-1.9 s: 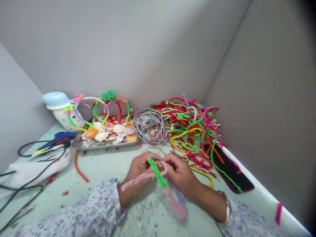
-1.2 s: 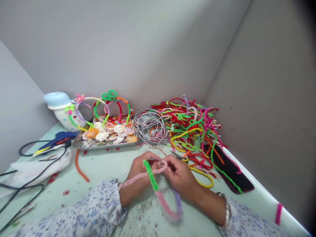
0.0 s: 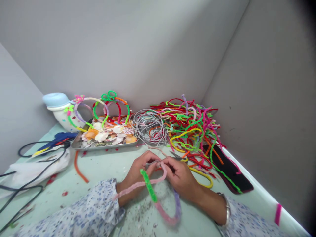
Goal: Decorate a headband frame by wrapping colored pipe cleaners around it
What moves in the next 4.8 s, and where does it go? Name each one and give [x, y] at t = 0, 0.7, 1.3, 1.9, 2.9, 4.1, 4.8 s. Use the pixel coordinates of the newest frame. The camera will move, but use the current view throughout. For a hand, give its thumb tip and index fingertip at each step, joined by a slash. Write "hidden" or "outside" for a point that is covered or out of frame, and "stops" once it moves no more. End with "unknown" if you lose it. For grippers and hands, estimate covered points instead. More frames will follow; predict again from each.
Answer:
headband with green, pink and lilac wrapping: [172, 222] [166, 226] [161, 225] [159, 222] [156, 227] [152, 228] [155, 224]
light pink pipe cleaner: [141, 184] [142, 179] [167, 139] [161, 138] [161, 141] [160, 142] [161, 139]
left hand: [160, 162]/[161, 165] [161, 163]/[158, 167] [159, 165]/[157, 167] [158, 165]/[156, 169] [155, 169]/[153, 179] [155, 169]/[152, 179] [158, 168]/[156, 178]
right hand: [163, 164]/[161, 169] [163, 168]/[162, 172] [162, 168]/[160, 173] [162, 168]/[161, 171] [162, 171]/[161, 176] [161, 172]/[160, 176] [163, 170]/[160, 173]

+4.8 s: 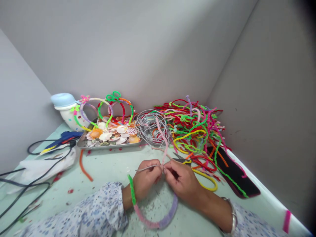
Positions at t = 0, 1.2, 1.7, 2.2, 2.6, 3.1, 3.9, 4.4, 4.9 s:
headband with green, pink and lilac wrapping: [159, 225] [162, 217] [172, 205] [179, 170] [179, 169] [177, 172] [173, 166] [172, 166] [171, 165]
light pink pipe cleaner: [165, 140] [165, 136] [159, 134] [194, 119] [139, 191] [138, 199] [146, 156] [153, 152] [155, 151]
left hand: [161, 169]/[159, 178] [166, 167]/[162, 176] [160, 155]/[163, 166] [149, 145]/[150, 146] [162, 171]/[164, 163] [166, 175]/[170, 170] [166, 174]/[167, 177] [170, 174]/[167, 181] [171, 175]/[166, 183]
right hand: [166, 171]/[163, 174] [168, 166]/[164, 168] [170, 161]/[166, 161] [189, 149]/[186, 148] [176, 171]/[174, 168] [174, 177]/[171, 173] [174, 179]/[171, 179] [175, 181]/[172, 183] [176, 183]/[174, 185]

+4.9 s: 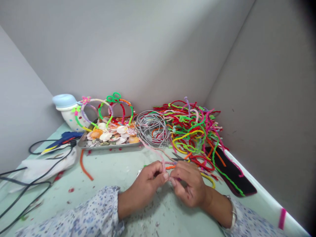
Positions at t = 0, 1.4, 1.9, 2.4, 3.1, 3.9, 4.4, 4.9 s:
light pink pipe cleaner: [155, 151] [164, 151] [165, 154] [168, 151] [166, 153] [164, 154] [169, 175] [169, 175]
left hand: [169, 174]/[165, 182] [167, 176]/[164, 183] [165, 182]/[163, 185] [165, 175]/[167, 169] [165, 174]/[172, 171] [164, 174]/[170, 172] [166, 174]/[169, 177] [166, 174]/[168, 179]
right hand: [174, 182]/[172, 184] [173, 184]/[170, 185] [171, 186]/[167, 187] [175, 176]/[172, 176] [174, 176]/[172, 177] [175, 176]/[172, 177] [174, 177]/[173, 180] [174, 177]/[173, 180]

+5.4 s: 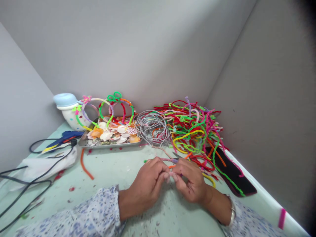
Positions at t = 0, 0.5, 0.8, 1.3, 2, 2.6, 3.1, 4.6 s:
headband with green, pink and lilac wrapping: [171, 161] [172, 161] [172, 161] [171, 159] [169, 158] [168, 157] [168, 157] [169, 154]
light pink pipe cleaner: [169, 174] [169, 179] [169, 178] [171, 167] [173, 165] [167, 176] [168, 180] [163, 189]
left hand: [168, 173]/[169, 180] [169, 174]/[170, 183] [166, 176]/[171, 179] [164, 176]/[170, 163] [166, 173]/[171, 171] [172, 171]/[169, 172] [172, 173]/[170, 178] [172, 173]/[164, 184]
right hand: [174, 176]/[174, 179] [175, 178]/[174, 181] [175, 175]/[173, 178] [185, 161]/[179, 163] [183, 160]/[178, 163] [173, 173]/[172, 174] [173, 175]/[171, 177] [172, 176]/[171, 181]

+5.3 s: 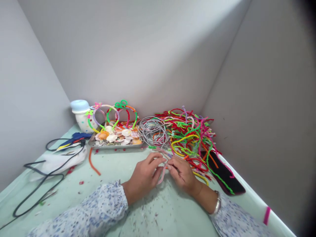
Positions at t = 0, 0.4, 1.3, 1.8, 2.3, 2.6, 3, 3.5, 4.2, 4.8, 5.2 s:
light pink pipe cleaner: [162, 177] [161, 180] [158, 180] [155, 166] [149, 157] [149, 154] [150, 154] [151, 154] [155, 153] stops
left hand: [160, 167]/[167, 161] [163, 168]/[166, 166] [165, 169]/[164, 171] [167, 173]/[163, 174] [166, 174]/[162, 173] [166, 173]/[161, 172] stops
right hand: [169, 167]/[167, 169] [169, 168]/[167, 171] [168, 170]/[166, 173] [167, 172]/[165, 175] [167, 173]/[166, 176] stops

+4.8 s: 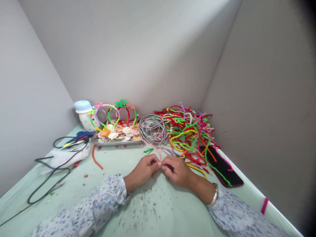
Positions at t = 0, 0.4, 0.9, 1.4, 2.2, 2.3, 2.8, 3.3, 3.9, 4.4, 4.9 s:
left hand: [163, 163]/[159, 168] [162, 163]/[158, 168] [162, 163]/[159, 168] [162, 163]/[158, 167] [161, 163]/[158, 168] [162, 163]/[159, 168] [162, 161]/[159, 167] [160, 160]/[160, 164] [160, 163]/[158, 167] [160, 163]/[158, 167] [159, 162]/[161, 162]

